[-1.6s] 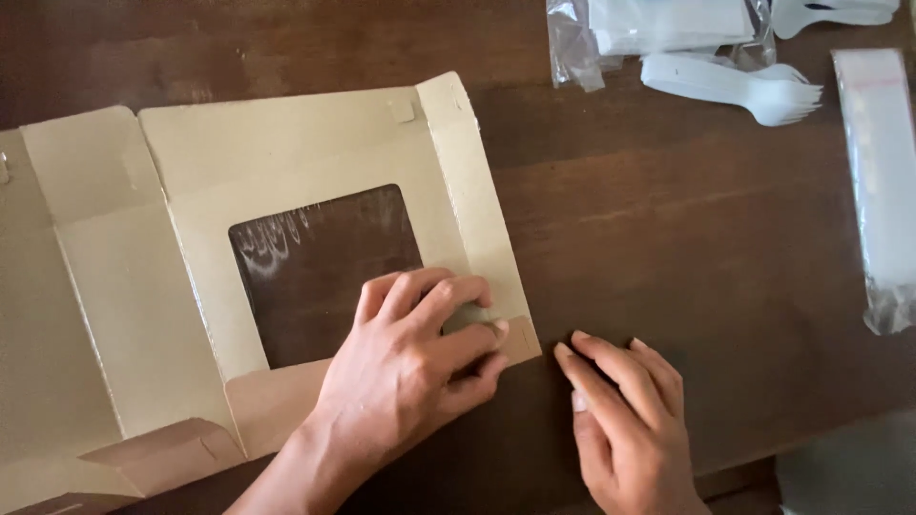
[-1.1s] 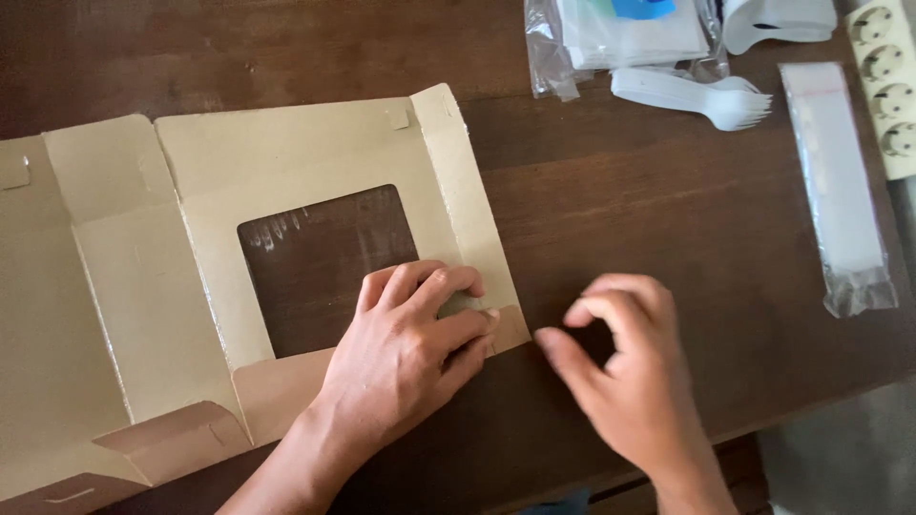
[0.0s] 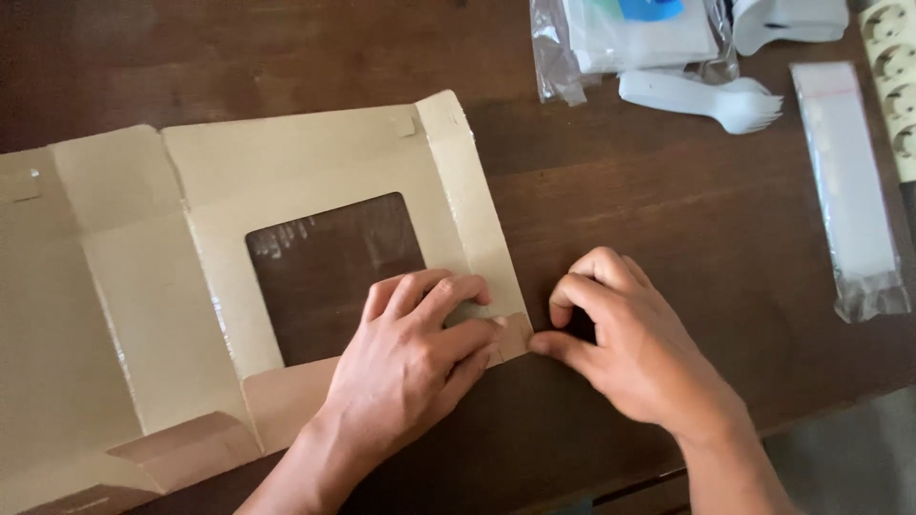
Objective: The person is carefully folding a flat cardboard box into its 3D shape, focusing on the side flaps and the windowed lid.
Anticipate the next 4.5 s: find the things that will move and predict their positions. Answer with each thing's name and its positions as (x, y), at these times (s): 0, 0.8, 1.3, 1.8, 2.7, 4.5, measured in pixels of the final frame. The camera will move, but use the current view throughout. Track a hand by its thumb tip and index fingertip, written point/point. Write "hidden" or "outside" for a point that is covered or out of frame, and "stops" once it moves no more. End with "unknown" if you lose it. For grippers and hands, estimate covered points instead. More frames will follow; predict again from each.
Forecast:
brown cardboard box with windowed lid: (163, 322) (158, 325) (162, 327) (160, 344) (191, 315) outside
left hand: (489, 340)/(490, 343) (482, 342)/(495, 348) (475, 345)/(491, 345) (493, 355)/(499, 348) (138, 220)/(71, 160) outside
right hand: (536, 341)/(568, 329) (497, 358)/(556, 325) (519, 350)/(564, 326) (564, 331)/(568, 317) (598, 409)/(597, 380) (454, 456)/(451, 401)

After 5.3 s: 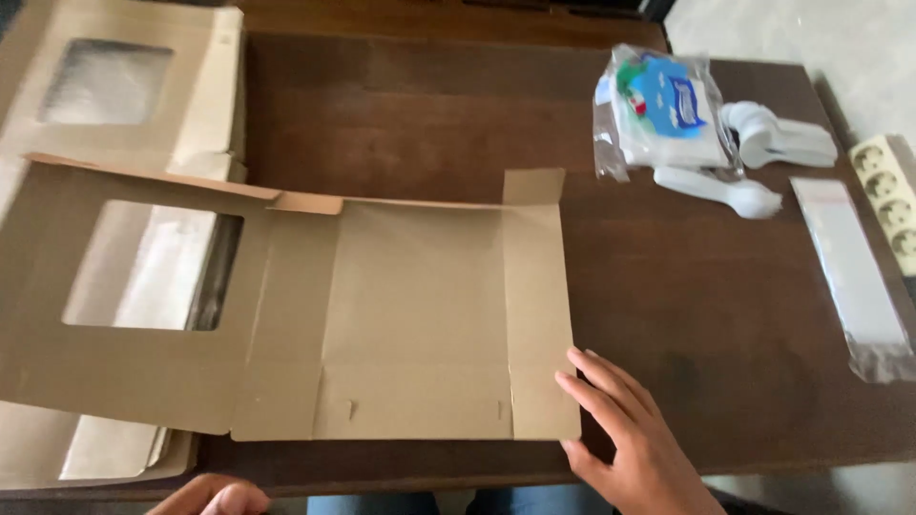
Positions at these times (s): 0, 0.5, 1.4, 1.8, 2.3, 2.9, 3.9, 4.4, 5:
brown cardboard box with windowed lid: (293, 289) (299, 293) (305, 289) (303, 290) (305, 288) (305, 288) (310, 286) (316, 284) (304, 290)
right hand: (568, 441)/(562, 378) (574, 426)/(563, 381) (575, 369)/(583, 370) (573, 359)/(581, 363) (564, 352)/(578, 359) (566, 351)/(567, 327) (569, 361)/(567, 335) (574, 362)/(568, 340) (551, 362)/(573, 336)

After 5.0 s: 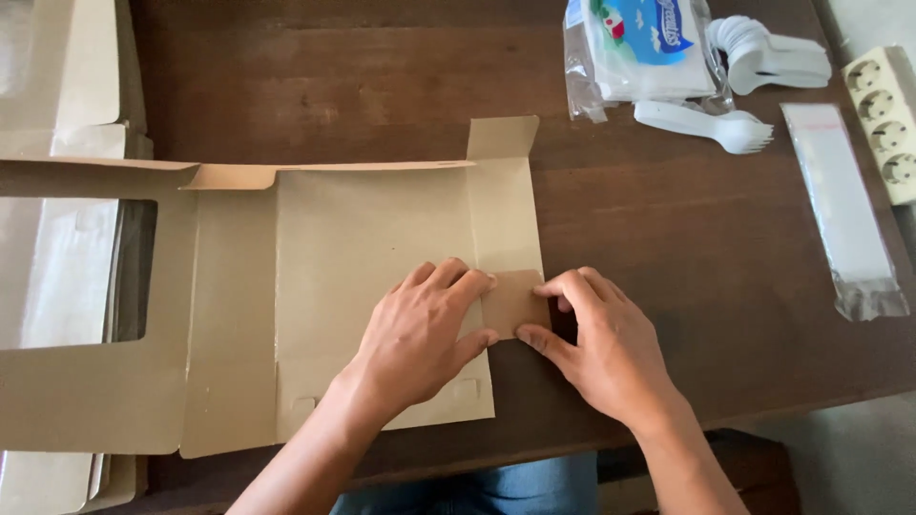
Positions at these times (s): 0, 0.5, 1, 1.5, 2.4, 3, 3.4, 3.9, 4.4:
left hand: (494, 335)/(486, 286) (475, 298)/(467, 304) (486, 296)/(475, 296) stops
right hand: (524, 328)/(547, 298) (567, 331)/(558, 302) (527, 379)/(486, 335) (567, 366)/(528, 330) (530, 380)/(483, 335) (576, 361)/(532, 327) (606, 369)/(567, 325) (506, 370)/(483, 335) (535, 364)/(511, 329)

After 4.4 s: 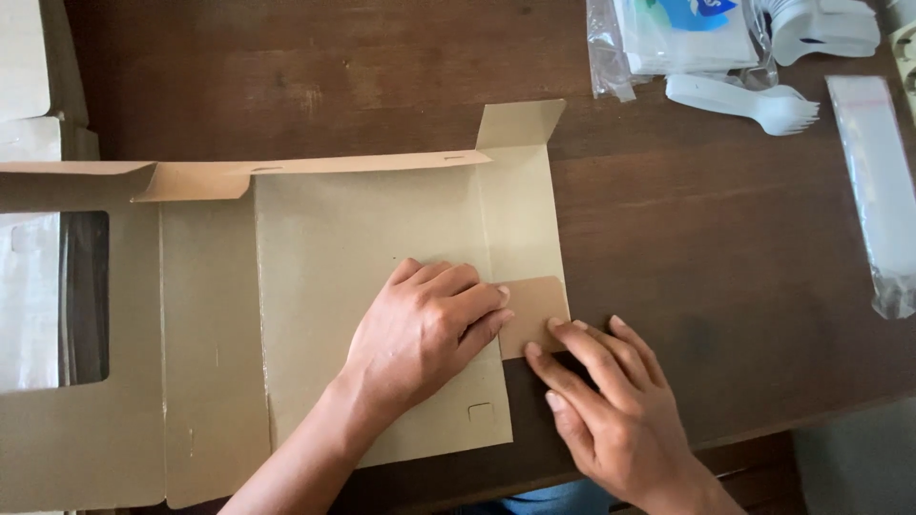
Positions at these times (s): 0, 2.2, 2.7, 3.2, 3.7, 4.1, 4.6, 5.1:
brown cardboard box with windowed lid: (210, 290) (320, 301) (323, 312) (315, 310) (320, 305) (318, 296) stops
left hand: (504, 310)/(494, 308) (470, 458)/(448, 385) (473, 459)/(447, 409) (464, 426)/(455, 409) (435, 387)/(398, 423) (416, 385)/(421, 351) (412, 374)/(374, 296) (411, 368)/(374, 312)
right hand: (560, 391)/(530, 350) (757, 457)/(763, 478) unknown

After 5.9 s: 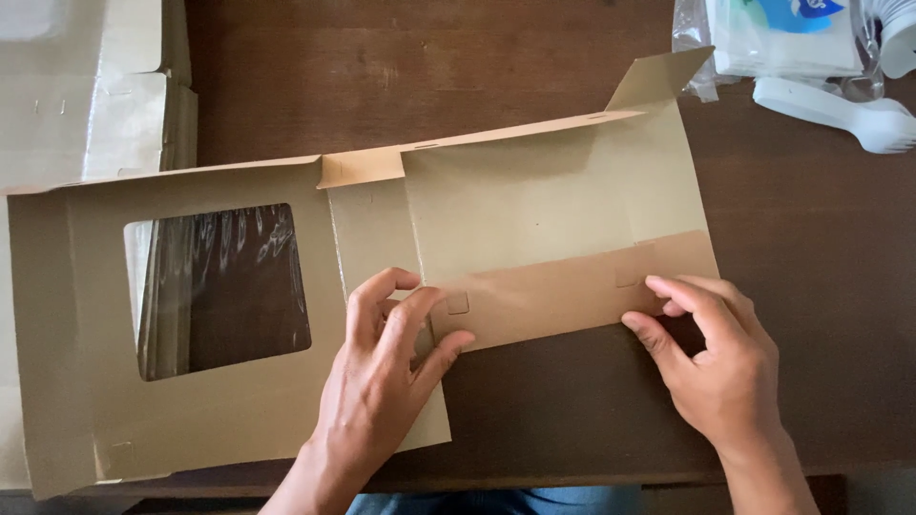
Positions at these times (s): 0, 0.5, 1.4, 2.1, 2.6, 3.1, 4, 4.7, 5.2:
left hand: (464, 341)/(443, 302) (440, 344)/(488, 314) (499, 389)/(509, 336) (538, 387)/(545, 329) (551, 397)/(549, 334) (536, 389)/(542, 344) (459, 333)/(434, 310) (439, 313)/(453, 292) (441, 311)/(459, 289)
right hand: (635, 316)/(657, 283) (632, 313)/(646, 285) (630, 332)/(626, 313) (585, 381)/(573, 330) (572, 378)/(559, 340) (591, 385)/(573, 338) (654, 357)/(639, 327) (452, 391)/(437, 350) (570, 368)/(559, 332)

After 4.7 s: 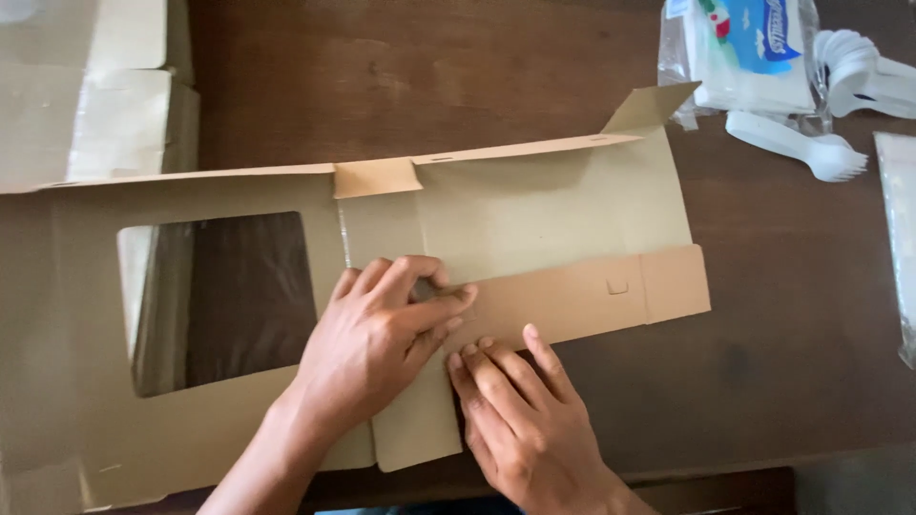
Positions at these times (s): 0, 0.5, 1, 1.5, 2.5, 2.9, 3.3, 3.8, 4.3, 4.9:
brown cardboard box with windowed lid: (388, 275) (393, 268) (393, 273) (386, 276) (392, 273) (389, 275) (387, 274) (406, 275) (458, 297) (460, 301)
left hand: (457, 321)/(469, 300) (457, 319)/(474, 297) (461, 323)/(476, 298) (453, 322)/(470, 302) (459, 320)/(475, 298) (458, 321)/(472, 304) (456, 324)/(468, 300) (471, 326)/(487, 300) (527, 429)/(529, 355) (491, 463)/(474, 432)
right hand: (474, 397)/(457, 357) (578, 372)/(567, 338) (660, 347)/(646, 324) (461, 397)/(451, 363) (652, 346)/(636, 326) (542, 390)/(524, 362) (492, 395)/(478, 360) (641, 353)/(629, 327) (703, 363)/(697, 337) (670, 360)/(665, 342)

